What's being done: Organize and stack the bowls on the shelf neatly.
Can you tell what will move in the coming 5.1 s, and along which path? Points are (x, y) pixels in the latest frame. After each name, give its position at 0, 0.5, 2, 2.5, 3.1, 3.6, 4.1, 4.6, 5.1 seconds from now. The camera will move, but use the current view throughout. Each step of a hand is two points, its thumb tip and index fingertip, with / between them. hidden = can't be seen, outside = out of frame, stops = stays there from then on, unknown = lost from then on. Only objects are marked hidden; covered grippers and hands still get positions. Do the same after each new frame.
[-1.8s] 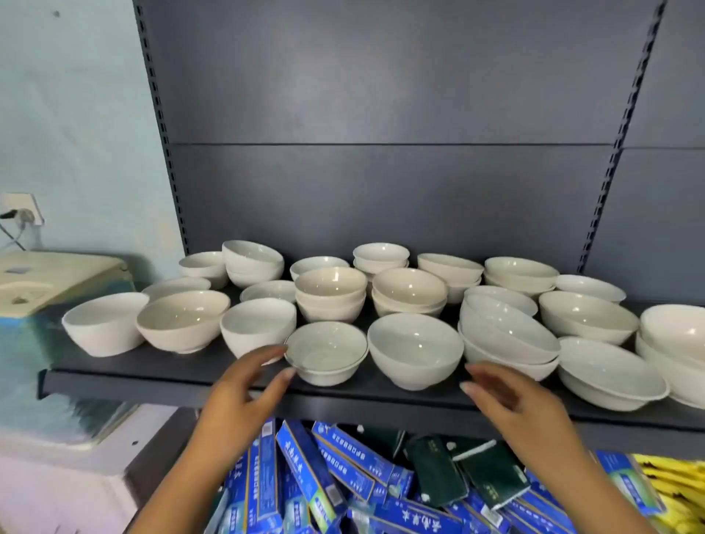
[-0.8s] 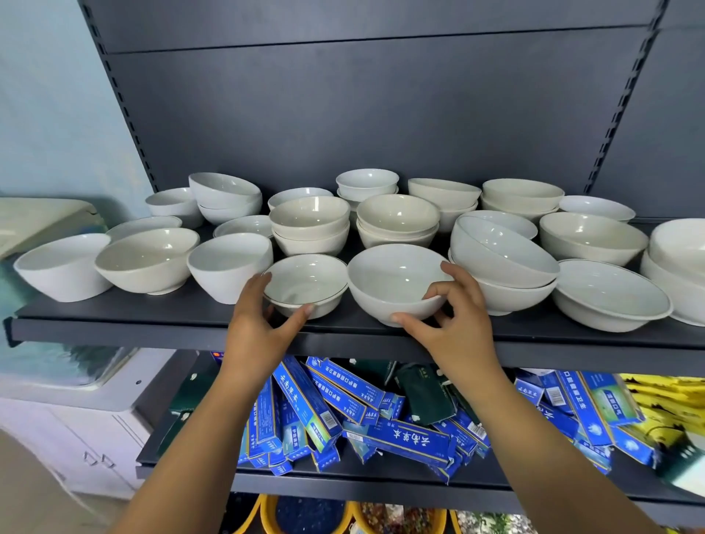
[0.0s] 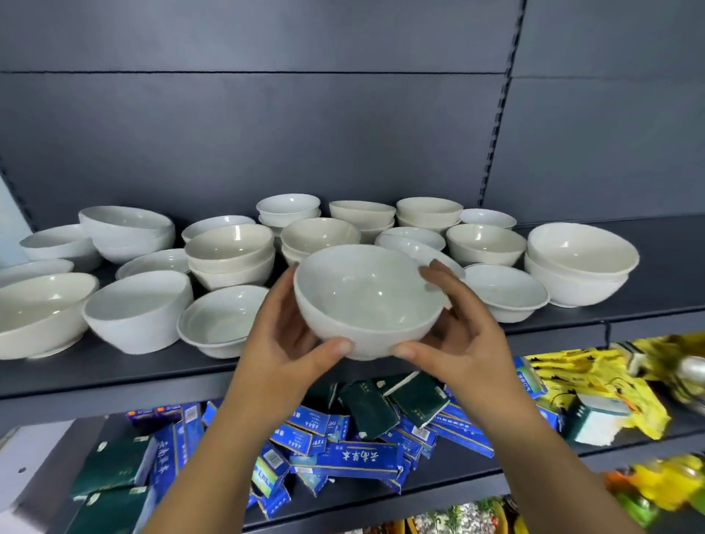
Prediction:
large white bowl: (369, 299) (512, 315) (485, 216) (443, 236) (426, 250) stops
shallow bowl with dark rim line: (506, 292) (506, 292) (506, 292) (506, 292) (506, 292) (506, 292) (506, 292) (509, 292) (540, 307)
left hand: (369, 360)/(320, 268) (503, 363)/(438, 263) (436, 290)/(414, 287) (446, 285)/(373, 240) (439, 274)/(382, 248) (441, 274)/(381, 250) (442, 304)/(360, 277) (437, 305)/(368, 264) (451, 311)/(372, 274)
right hand: (392, 386)/(409, 282) (564, 420)/(517, 271) (488, 239)/(494, 207) (447, 260)/(447, 204) (431, 269)/(438, 213) (434, 271)/(438, 212) (501, 318)/(511, 294) (495, 313)/(516, 301) (514, 337)/(552, 327)

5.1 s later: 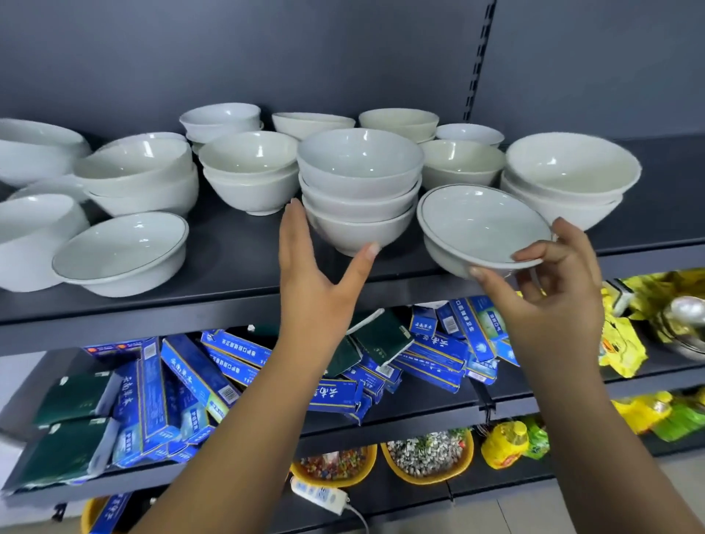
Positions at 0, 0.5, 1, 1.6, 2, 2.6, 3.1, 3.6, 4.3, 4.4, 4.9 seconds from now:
shallow bowl with dark rim line: (483, 232) (454, 313) (82, 488) (78, 227) (95, 229) (172, 229) (183, 233) (201, 225) (214, 221) stops
left hand: (379, 241)/(292, 196) (392, 348)/(361, 255) outside/(99, 395) (56, 271)/(60, 225) (61, 263)/(46, 218) (158, 257)/(111, 212) (165, 270)/(144, 218) (191, 260)/(153, 207) (126, 202)/(122, 166) (122, 184)/(159, 166) (450, 265)/(430, 286)
right hand: (459, 273)/(501, 260) (486, 426)/(544, 348) (229, 520)/(215, 374) (115, 273)/(128, 188) (138, 272)/(137, 204) (203, 267)/(201, 202) (199, 256)/(199, 208) (205, 246)/(213, 204) (190, 196)/(244, 146) (196, 170)/(234, 117) (579, 190)/(590, 185)

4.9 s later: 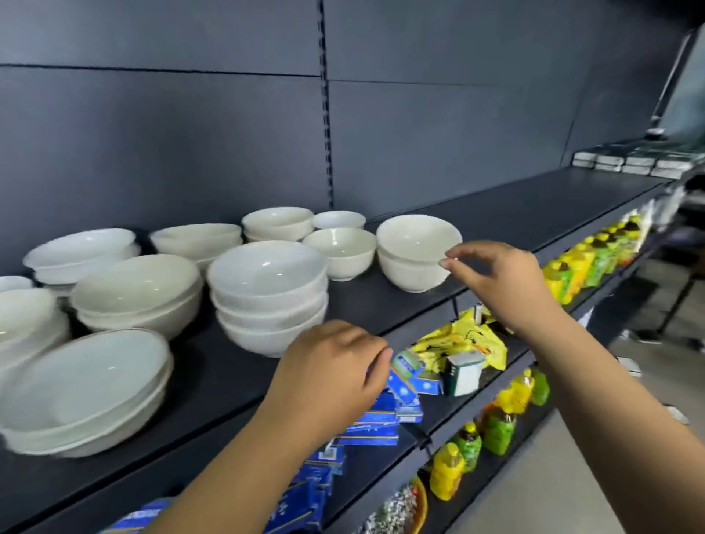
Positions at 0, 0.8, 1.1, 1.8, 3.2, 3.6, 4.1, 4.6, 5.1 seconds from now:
cream bowl: (342, 252) (342, 252) (342, 252) (342, 252) (404, 203) (405, 212) (412, 210) (401, 229) (393, 229)
stack of two cream bowls: (418, 252) (410, 256) (411, 256) (416, 250) (408, 255) (419, 254) (423, 254) (405, 268) (394, 272)
left hand: (380, 344)/(367, 364) (407, 290)/(389, 283) (420, 277)/(390, 241) (352, 254)/(309, 260) (404, 201)/(376, 194) (389, 205)/(383, 196) (403, 218)/(383, 194) (407, 225)/(359, 224) (393, 234)/(349, 226)
right hand: (439, 262)/(443, 257) (420, 265)/(439, 215) (422, 264)/(441, 214) (429, 273)/(445, 216) (411, 280)/(411, 220) (426, 244)/(402, 201) (423, 236)/(415, 196) (425, 244)/(398, 217) (410, 240)/(393, 214)

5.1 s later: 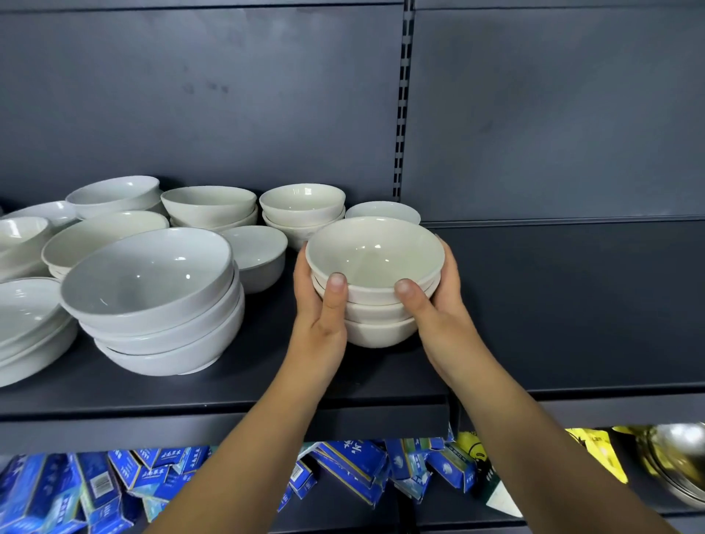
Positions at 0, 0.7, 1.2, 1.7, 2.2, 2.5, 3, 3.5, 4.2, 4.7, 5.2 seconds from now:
cream bowl: (374, 260) (335, 238) (331, 245) stops
stack of two cream bowls: (376, 320) (340, 296) stops
left hand: (344, 273)/(327, 235) (312, 243)/(302, 216) (277, 209)/(300, 223) outside outside outside outside outside outside outside unknown
right hand: (377, 290)/(405, 234) (344, 257)/(361, 215) (353, 188)/(347, 173) (44, 233)/(77, 237) outside outside/(12, 222) outside outside outside unknown

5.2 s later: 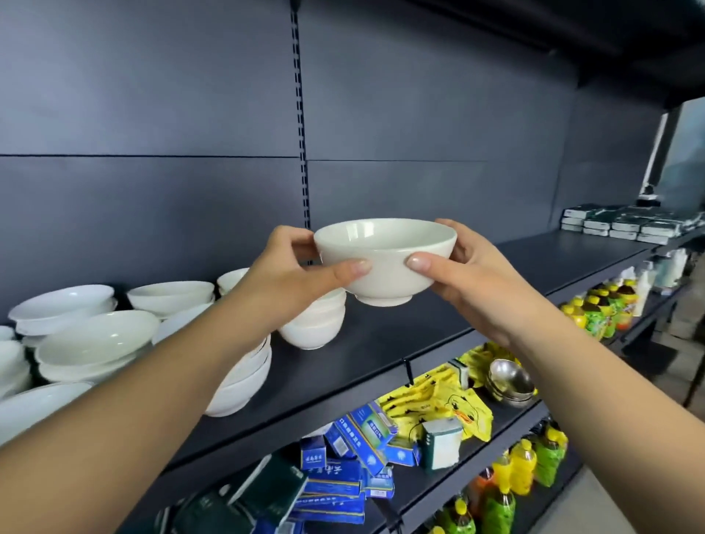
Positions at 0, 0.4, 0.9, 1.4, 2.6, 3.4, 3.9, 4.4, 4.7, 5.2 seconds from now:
cream bowl: (319, 297) (319, 297) (319, 297) (319, 297) (319, 297) (319, 297) (320, 302) (316, 288) (320, 277) (316, 271)
stack of two cream bowls: (313, 328) (313, 328) (313, 328) (313, 328) (313, 328) (313, 328) (312, 329) (317, 309) (322, 294) (320, 285)
cream bowl: (384, 259) (332, 238) (316, 262) (315, 273) (332, 265) (338, 266) (311, 277) (312, 265) (316, 256) (313, 251)
small white bowl: hidden hidden hidden hidden (325, 282) (371, 296) (378, 308) stops
left hand: (377, 269)/(331, 236) (322, 250)/(314, 237) (312, 288)/(294, 266) (312, 298)/(284, 279) (349, 286)/(336, 289) (370, 286)/(355, 276) (345, 321)/(289, 298) (336, 303)/(280, 278) (338, 291)/(288, 269) (334, 284)/(287, 266)
right hand: (412, 264)/(403, 234) (340, 247)/(345, 222) (326, 280)/(318, 247) (335, 290)/(315, 259) (323, 284)/(318, 278) (391, 300)/(389, 301) (390, 321)/(381, 277) (391, 324)/(381, 285) stops

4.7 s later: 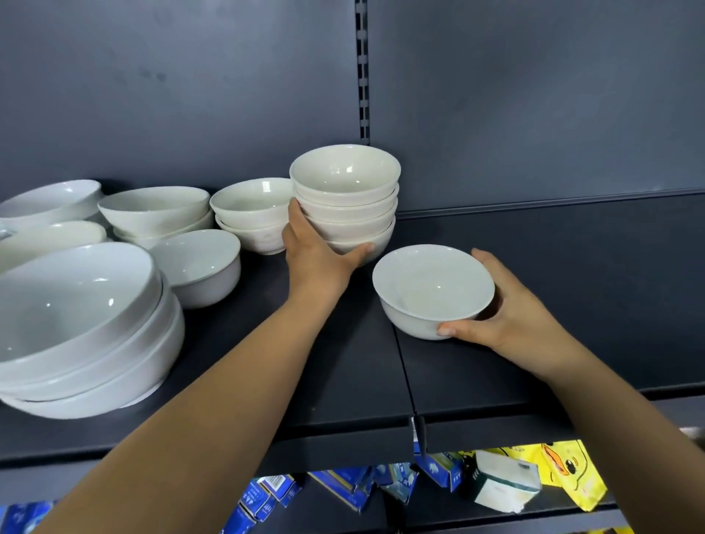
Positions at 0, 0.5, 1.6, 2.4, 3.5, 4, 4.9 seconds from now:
cream bowl: (347, 212) (350, 198) (339, 195) stops
stack of two cream bowls: (352, 238) (356, 222) (338, 229) stops
small white bowl: (433, 291) (432, 291) (372, 273) (262, 323) (273, 325) (270, 319) (282, 333)
small white bowl: (198, 266) (198, 266) (198, 266) (198, 266) (186, 248) (226, 220) (264, 261)
left hand: (371, 240)/(297, 191) (377, 225)/(304, 185) (375, 318)/(315, 239) (264, 375)/(203, 297) (269, 377)/(243, 338) (279, 364)/(235, 327) (258, 227)/(249, 233)
right hand: (437, 329)/(461, 253) (437, 333)/(464, 244) (385, 337)/(389, 247) (284, 293)/(276, 237) (203, 248)/(215, 242) (266, 189)/(268, 191) (307, 212)/(295, 228)

